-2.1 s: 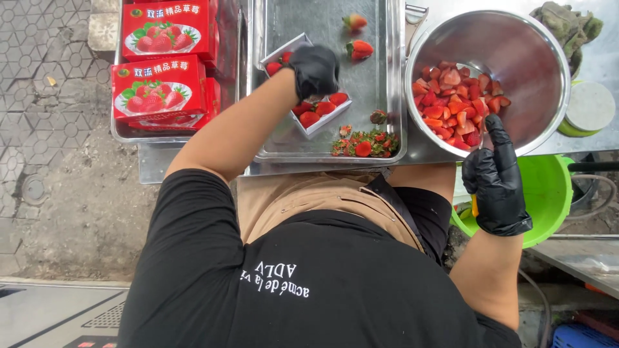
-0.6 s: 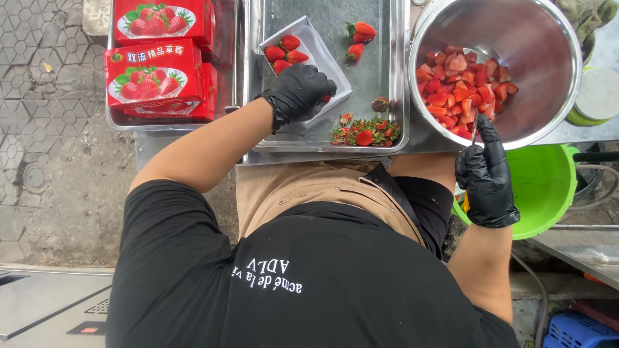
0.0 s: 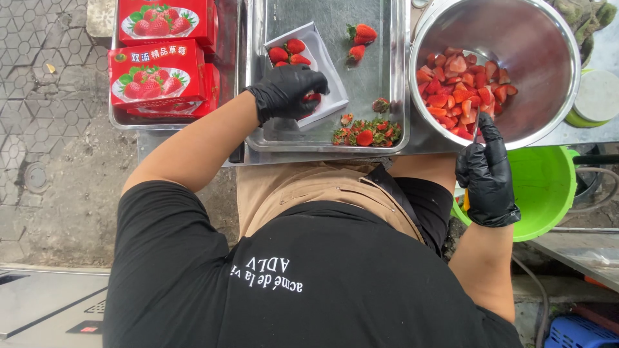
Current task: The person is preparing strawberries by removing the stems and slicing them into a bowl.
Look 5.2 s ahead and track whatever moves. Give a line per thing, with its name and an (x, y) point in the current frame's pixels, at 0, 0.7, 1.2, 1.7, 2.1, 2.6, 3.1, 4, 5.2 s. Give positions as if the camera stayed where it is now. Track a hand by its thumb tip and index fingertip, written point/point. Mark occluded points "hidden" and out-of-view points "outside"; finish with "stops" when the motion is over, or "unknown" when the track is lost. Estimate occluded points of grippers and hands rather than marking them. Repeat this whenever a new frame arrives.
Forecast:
small knife with yellow handle: (474, 147) (472, 144) (471, 148) (474, 147) (450, 141) (443, 156) (347, 133) (356, 119) (366, 132)
strawberry with spoiled tip: (299, 96) (299, 96) (299, 96) (299, 96) (298, 92) (297, 85) (318, 103) (341, 111) (356, 114)
red strawberry: (312, 98) (320, 85) (341, 55) (378, 36) stops
left hand: (314, 103)/(321, 89) (320, 88)/(330, 68) (340, 40)/(349, 27) (292, 82)/(292, 69) (300, 101)/(289, 84) (297, 96)/(291, 66) (324, 121)/(317, 86) (338, 129)/(340, 101) (349, 128)/(353, 102)
right hand: (471, 147)/(482, 116) (469, 147)/(478, 115) (470, 149)/(478, 116) (473, 146)/(482, 114) (447, 144)/(456, 108) (447, 145)/(446, 114) (350, 143)/(357, 98) (359, 125)/(357, 108) (367, 143)/(373, 107)

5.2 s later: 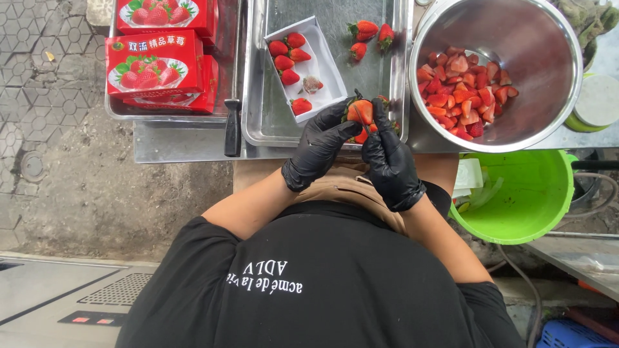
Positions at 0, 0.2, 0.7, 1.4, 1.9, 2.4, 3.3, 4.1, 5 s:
small knife with yellow handle: (368, 130) (369, 126) (371, 124) (388, 135) (369, 137) (367, 129) (366, 117) (407, 118) (502, 112)
strawberry with spoiled tip: (360, 111) (360, 114) (359, 110) (345, 112) (345, 111) (348, 105) (354, 112) (400, 91) hidden
left hand: (351, 125)/(355, 100) (353, 129)/(356, 105) (345, 117)/(354, 101) (342, 126)/(342, 83) (342, 124)/(346, 87) (345, 121)/(342, 91) (345, 118)/(346, 87) (390, 101)/(399, 72) (445, 51)/(445, 11)
right hand: (369, 140)/(376, 105) (370, 128)/(373, 101) (372, 130)/(371, 106) (385, 142)/(386, 107) (371, 151)/(364, 121) (367, 143)/(368, 108) (364, 124)/(365, 101) (405, 122)/(414, 81) (527, 94)/(517, 73)

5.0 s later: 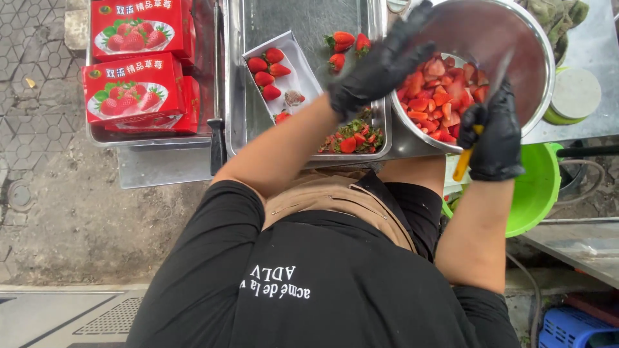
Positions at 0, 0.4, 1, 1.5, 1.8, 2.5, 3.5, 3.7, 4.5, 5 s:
small knife with yellow handle: (483, 111) (480, 154) (452, 145) (364, 133) (378, 108) (379, 129) (388, 127) (382, 132) (405, 133) (475, 138)
red strawberry: (282, 117) (282, 117) (274, 100) (311, 103) (330, 112) (360, 103) (354, 121) (347, 105) (400, 104) (486, 115)
left hand: (423, 52)/(421, 13) (276, 97)/(273, 85) (279, 111)/(271, 88) (319, 116)/(312, 86) (337, 128)/(337, 98) (353, 121)/(357, 89) (345, 130)/(356, 106) (334, 115)/(353, 89) (396, 125)/(398, 80) (467, 127)/(483, 97)
right hand: (505, 93)/(496, 72) (504, 124)/(486, 122) (464, 131)/(463, 94) (344, 137)/(366, 89) (352, 114)/(384, 71) (383, 140)/(384, 103) (387, 119)/(383, 99) (386, 128)/(383, 106) (404, 141)/(419, 102) (473, 142)/(512, 111)

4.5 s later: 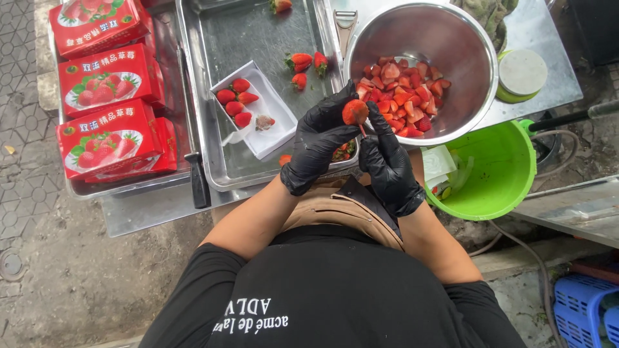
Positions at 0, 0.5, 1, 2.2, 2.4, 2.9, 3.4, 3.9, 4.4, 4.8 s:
small knife with yellow handle: (366, 137) (429, 132) (508, 166) (437, 123) (425, 113) (440, 92) (414, 96) (422, 102) (453, 95) (449, 91)
red strawberry: (355, 112) (430, 109) (488, 128) (432, 101) (426, 98) (397, 76) (401, 72) (411, 75) hidden hidden
red strawberry: (234, 108) (234, 108) (234, 108) (234, 108) (234, 108) (234, 108) (234, 108) (234, 108) (234, 97) (235, 86)
left hand: (357, 132)/(351, 91) (420, 122)/(429, 94) (478, 126)/(496, 118) (424, 110)/(433, 90) (417, 108)/(424, 88) (391, 81)/(399, 66) (397, 87)/(405, 77) (404, 81)/(408, 69) (287, 57)/(290, 46) (247, 82)/(254, 74)
right hand: (366, 145)/(373, 108) (429, 135)/(455, 102) (527, 155)/(525, 135) (432, 130)/(443, 100) (424, 108)/(430, 94) (426, 96)/(440, 66) (406, 99)/(410, 75) (429, 86)/(429, 77) (457, 81)/(454, 67) (455, 78)/(441, 85)

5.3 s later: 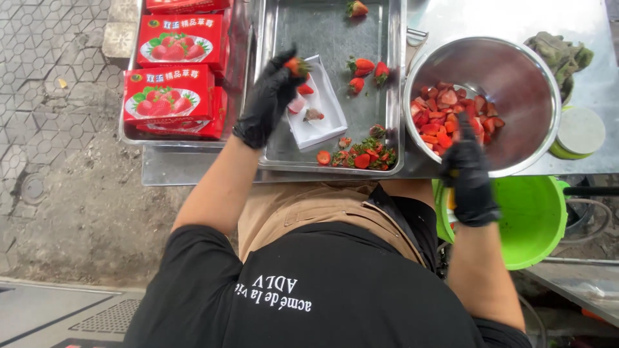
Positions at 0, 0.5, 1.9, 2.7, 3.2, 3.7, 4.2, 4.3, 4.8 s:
small knife with yellow handle: (458, 150) (391, 146) (387, 145) (379, 148) (380, 140) (440, 135) (385, 148) stops
red strawberry: (296, 68) (371, 119) (353, 121) (370, 125) (376, 128) (365, 122) (367, 115) (370, 114) (376, 123)
left hand: (292, 74)/(293, 47) (363, 128)/(371, 110) (345, 126)/(360, 107) (363, 136)/(371, 107) (369, 138)/(376, 114) (360, 127)/(372, 105) (359, 121)/(367, 98) (361, 123)/(366, 97) (367, 132)/(373, 107)
right hand: (459, 144)/(458, 116) (394, 153)/(399, 118) (386, 144)/(383, 132) (378, 154)/(382, 123) (382, 142)/(386, 125) (452, 126)/(451, 105) (388, 152)/(398, 121) (378, 153)/(388, 122) (379, 151)/(388, 124)

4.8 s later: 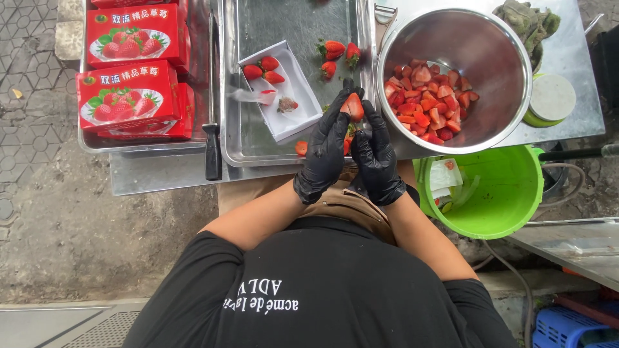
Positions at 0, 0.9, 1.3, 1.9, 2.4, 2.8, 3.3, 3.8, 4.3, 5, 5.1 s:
small knife with yellow handle: (361, 130) (489, 107) (483, 117) (405, 129) (367, 127) (367, 126) (372, 122) (357, 131) (359, 126) (387, 125) (411, 110)
red strawberry: (274, 77) (274, 77) (276, 74) (288, 58) (345, 108) (352, 113) (338, 117) (338, 106) (350, 114) (361, 116) (348, 110)
left hand: (345, 117)/(349, 90) (416, 77)/(427, 42) (269, 82)/(280, 75) (285, 63)/(287, 38) (331, 107)/(344, 91) (339, 114)/(350, 100) (330, 116)/(345, 102) (337, 117)/(339, 81) (348, 123)/(353, 90) (350, 124)/(363, 105) (346, 119)/(358, 101)
right hand: (359, 136)/(366, 107) (511, 90)/(498, 86) (491, 104)/(504, 83) (405, 124)/(412, 91) (363, 137)/(363, 100) (364, 133)/(364, 108) (381, 117)/(374, 106) (361, 138)/(355, 107) (357, 124)/(358, 102) (390, 111)/(389, 95) (424, 99)/(422, 95)

